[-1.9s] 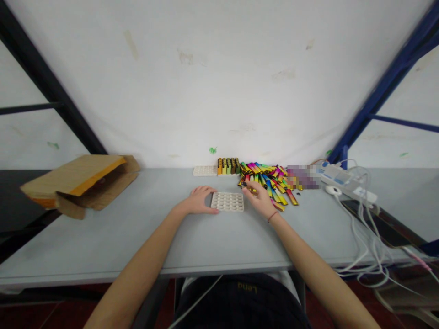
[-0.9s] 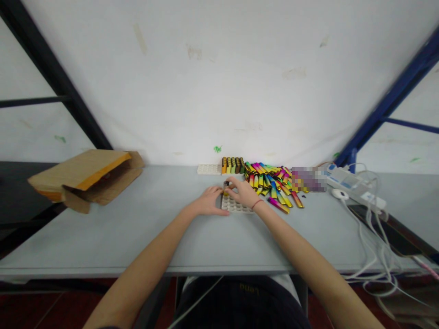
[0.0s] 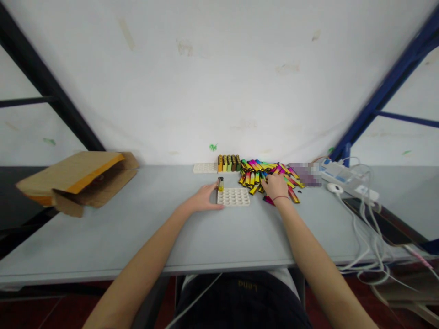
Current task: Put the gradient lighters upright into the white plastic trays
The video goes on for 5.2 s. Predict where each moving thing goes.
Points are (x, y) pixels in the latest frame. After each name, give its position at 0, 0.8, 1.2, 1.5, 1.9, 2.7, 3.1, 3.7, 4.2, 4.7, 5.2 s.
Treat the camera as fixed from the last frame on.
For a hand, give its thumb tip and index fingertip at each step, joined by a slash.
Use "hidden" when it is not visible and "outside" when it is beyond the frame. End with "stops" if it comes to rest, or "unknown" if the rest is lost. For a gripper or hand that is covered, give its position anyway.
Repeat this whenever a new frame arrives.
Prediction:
blue-yellow gradient lighter: (266, 184) (253, 186) (252, 187) (254, 186) (257, 186) (250, 181) (247, 179) (219, 185) (217, 188) (214, 185) (214, 185)
magenta-yellow gradient lighter: hidden hidden (279, 206) (279, 206) (279, 206) (279, 206) (279, 206) (279, 206) (279, 206) (271, 202) (253, 188)
right hand: (263, 179)/(264, 182) (249, 176)/(249, 182) (250, 172)/(249, 189) (252, 173)/(255, 190) (257, 174)/(257, 190) unknown

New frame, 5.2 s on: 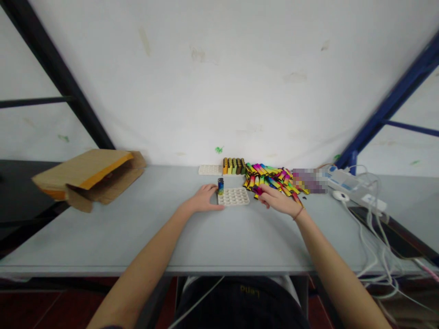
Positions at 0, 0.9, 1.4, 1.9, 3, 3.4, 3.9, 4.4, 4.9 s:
white plastic tray: (234, 196) (233, 196) (234, 196) (233, 196) (231, 198) (227, 200) (222, 202) (234, 196) (233, 196)
magenta-yellow gradient lighter: (260, 192) (253, 186) (252, 187) (251, 187) (227, 186) (222, 190) stops
right hand: (259, 195)/(259, 199) (251, 179)/(249, 192) (252, 177)/(250, 195) (252, 180)/(252, 193) (228, 187)/(227, 180) (222, 192)/(217, 186) (219, 193)/(214, 187) (244, 179)/(242, 172) (269, 192)/(274, 192)

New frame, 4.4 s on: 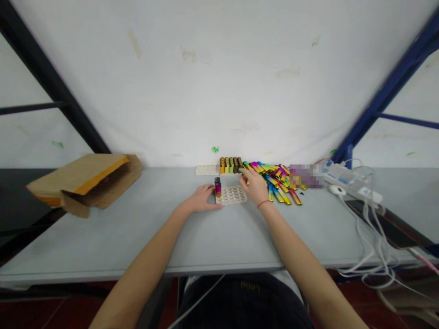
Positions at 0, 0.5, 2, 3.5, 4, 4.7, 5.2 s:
white plastic tray: (232, 195) (231, 195) (232, 195) (231, 195) (232, 195) (223, 200) (230, 196)
blue-yellow gradient lighter: hidden (270, 186) (259, 182) (259, 183) (249, 179) (218, 191) (218, 193)
right hand: (241, 178)/(239, 171) (266, 190)/(272, 189) (257, 175)/(253, 179) (260, 173)/(259, 186) (243, 176)/(241, 177) (218, 196)/(215, 187) (230, 185)/(227, 176)

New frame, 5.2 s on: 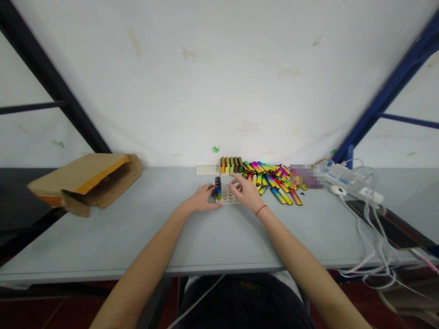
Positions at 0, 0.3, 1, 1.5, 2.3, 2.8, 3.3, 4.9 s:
green-yellow gradient lighter: hidden (265, 179) (265, 176) (255, 176) (257, 179) (258, 180) hidden (219, 195)
right hand: (230, 185)/(227, 176) (264, 179)/(265, 180) (267, 181)/(262, 176) (247, 176)/(251, 179) unknown

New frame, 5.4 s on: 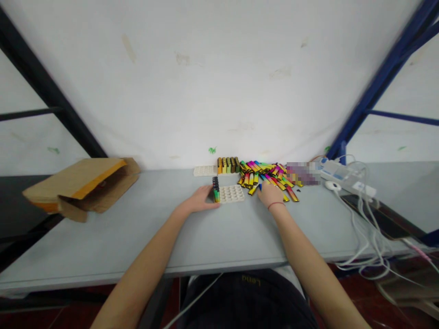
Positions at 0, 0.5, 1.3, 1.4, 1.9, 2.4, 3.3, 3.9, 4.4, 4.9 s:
blue-yellow gradient lighter: (261, 186) (263, 184) (249, 187) (248, 187) (257, 183) (255, 183) (241, 178) (222, 182) stops
right hand: (261, 190)/(262, 188) (259, 188)/(262, 184) (247, 172)/(244, 180) (249, 171)/(243, 181) (258, 173)/(257, 186) (257, 171)/(255, 187) (236, 176)/(239, 180) (223, 183)/(222, 185) (260, 174)/(262, 179) (255, 178)/(258, 181)

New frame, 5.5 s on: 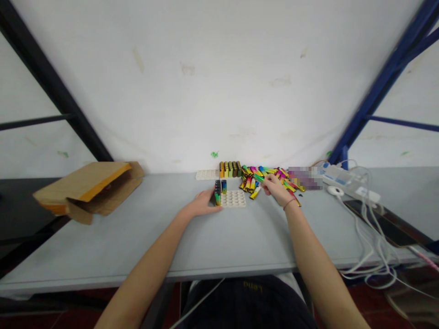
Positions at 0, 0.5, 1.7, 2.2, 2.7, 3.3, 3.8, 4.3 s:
green-yellow gradient lighter: (259, 179) (255, 179) (257, 185) (260, 185) (255, 184) (232, 186) (227, 189) (224, 192)
right hand: (259, 181)/(264, 182) (253, 176)/(255, 181) (258, 172)/(256, 188) (263, 171)/(259, 188) (256, 171)/(251, 186) (234, 187)/(232, 184) (228, 191)/(223, 185) (229, 194)/(220, 184)

